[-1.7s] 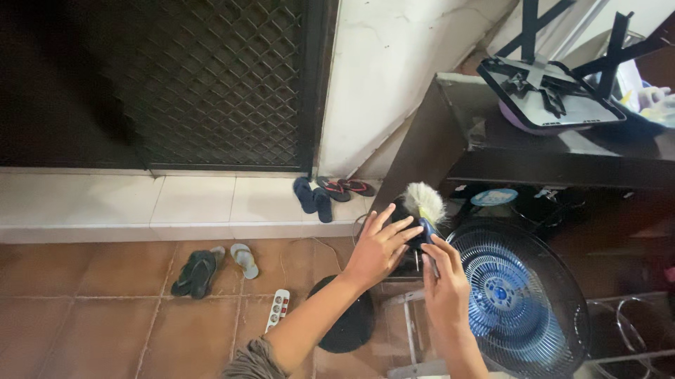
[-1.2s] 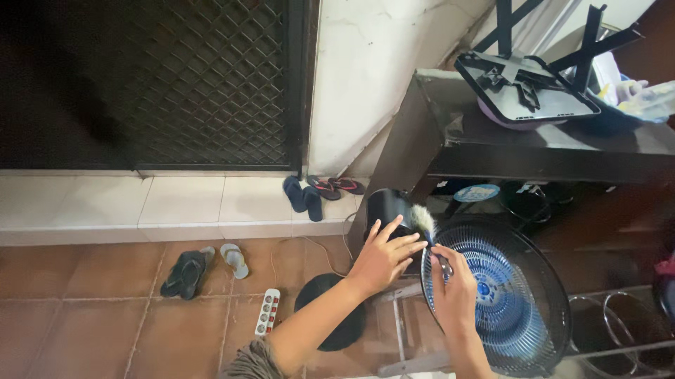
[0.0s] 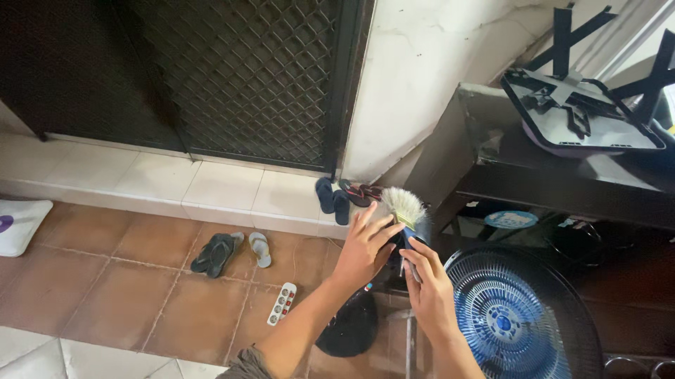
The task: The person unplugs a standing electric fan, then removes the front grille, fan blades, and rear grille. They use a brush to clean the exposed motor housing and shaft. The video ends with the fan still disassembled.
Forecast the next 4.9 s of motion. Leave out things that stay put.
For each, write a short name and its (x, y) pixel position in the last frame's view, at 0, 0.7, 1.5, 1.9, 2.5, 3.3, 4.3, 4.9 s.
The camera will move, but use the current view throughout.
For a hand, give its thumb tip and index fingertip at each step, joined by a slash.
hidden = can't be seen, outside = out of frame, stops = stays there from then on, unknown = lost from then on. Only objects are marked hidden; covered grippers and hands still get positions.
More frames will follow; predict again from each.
blue-handled brush with pale bristles: (407, 226) (377, 225) (366, 258) (369, 271) (398, 295) (391, 291) (378, 289) (394, 295)
left hand: (394, 247)/(402, 224) (364, 238)/(372, 228) (353, 271)/(366, 256) (355, 288)/(368, 274) (383, 316)/(398, 300) (374, 316)/(392, 298) (368, 311)/(381, 289) (380, 319)/(399, 297)
right hand: (405, 265)/(403, 252) (365, 254)/(364, 242) (357, 285)/(358, 274) (360, 305)/(361, 294) (393, 327)/(390, 315) (391, 323)/(388, 313) (379, 313)/(376, 302) (396, 320)/(395, 309)

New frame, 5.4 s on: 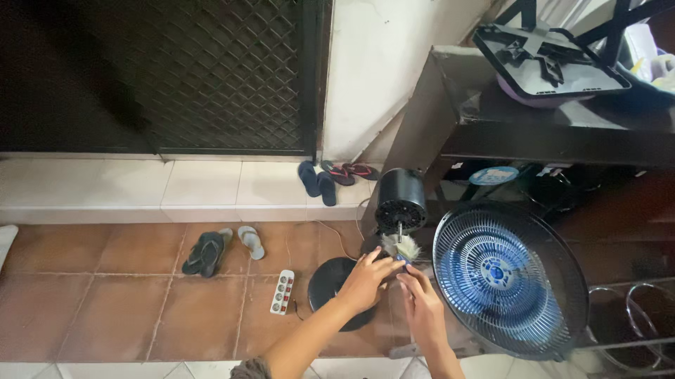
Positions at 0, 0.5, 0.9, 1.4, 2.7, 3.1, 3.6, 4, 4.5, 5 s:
blue-handled brush with pale bristles: (402, 259) (391, 247) (393, 258) (389, 250) (390, 238) (392, 250) (422, 265) (422, 237) (423, 246) (408, 263)
left hand: (386, 286)/(404, 261) (379, 280)/(389, 256) (382, 286)/(392, 262) (377, 278)/(387, 255) (374, 264)/(390, 246) (375, 276)/(390, 257) (402, 299)/(423, 269) (416, 275)/(426, 246) (411, 283)/(428, 257) (401, 292)/(411, 267)
right hand: (405, 286)/(401, 276) (401, 292)/(395, 279) (398, 294)/(394, 283) (395, 284)/(392, 272) (388, 283)/(394, 270) (393, 295)/(394, 281) (426, 304)/(424, 290) (429, 283)/(427, 271) (429, 293)/(433, 282) (417, 297)/(414, 284)

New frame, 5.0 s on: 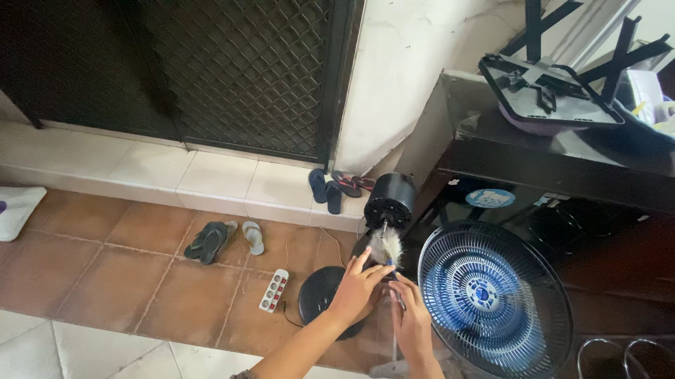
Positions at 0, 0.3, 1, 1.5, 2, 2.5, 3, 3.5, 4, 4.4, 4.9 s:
blue-handled brush with pale bristles: (390, 263) (386, 257) (396, 235) (400, 249) (383, 251) (385, 238) (400, 253) (402, 240) (396, 255) (388, 252) (380, 254)
left hand: (380, 290)/(392, 267) (376, 289)/(387, 267) (388, 268)/(397, 248) (391, 283)/(403, 263) (378, 278)/(386, 264) (379, 259)/(387, 247) (387, 278)/(398, 259) (388, 269)/(400, 250) (381, 284)/(398, 262) (371, 284)/(387, 263) (365, 285)/(379, 264)
right hand: (394, 297)/(393, 283) (393, 300)/(389, 286) (402, 282)/(398, 269) (406, 293)/(409, 280) (394, 294)/(389, 282) (386, 276)/(393, 263) (402, 290)/(401, 276) (403, 281)/(403, 270) (400, 293)/(402, 278) (394, 294)/(389, 278) (386, 289)/(380, 275)

